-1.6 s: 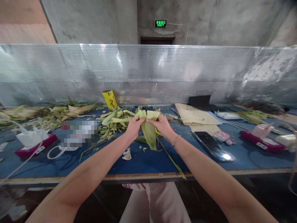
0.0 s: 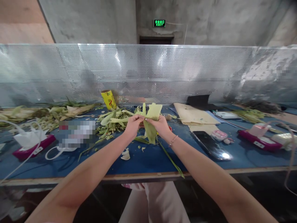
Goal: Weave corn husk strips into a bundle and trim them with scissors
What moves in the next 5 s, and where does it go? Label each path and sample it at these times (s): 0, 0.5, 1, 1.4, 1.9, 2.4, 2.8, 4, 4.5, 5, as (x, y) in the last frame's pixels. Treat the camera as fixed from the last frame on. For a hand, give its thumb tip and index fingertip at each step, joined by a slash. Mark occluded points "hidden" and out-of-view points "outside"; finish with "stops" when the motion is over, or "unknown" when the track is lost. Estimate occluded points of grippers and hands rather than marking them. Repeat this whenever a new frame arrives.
left hand: (146, 118)/(144, 120) (141, 115)/(139, 118) (152, 121)/(148, 122) (147, 117)/(144, 119) (146, 119)/(145, 119) (148, 119)/(147, 120) (149, 120)/(147, 120) unknown
right hand: (145, 120)/(146, 117) (145, 124)/(144, 117) (149, 117)/(148, 115) (147, 121)/(146, 119) (148, 119)/(148, 117) (152, 118)/(155, 112) (148, 123)/(149, 118) (149, 120)/(148, 122) (147, 121)/(145, 124) (145, 124)/(147, 115)

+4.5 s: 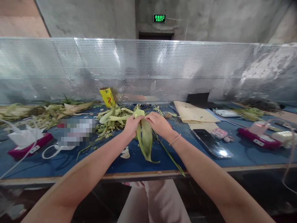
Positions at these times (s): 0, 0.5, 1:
right hand: (147, 119)/(145, 122) (144, 122)/(147, 113) (149, 116)/(152, 118)

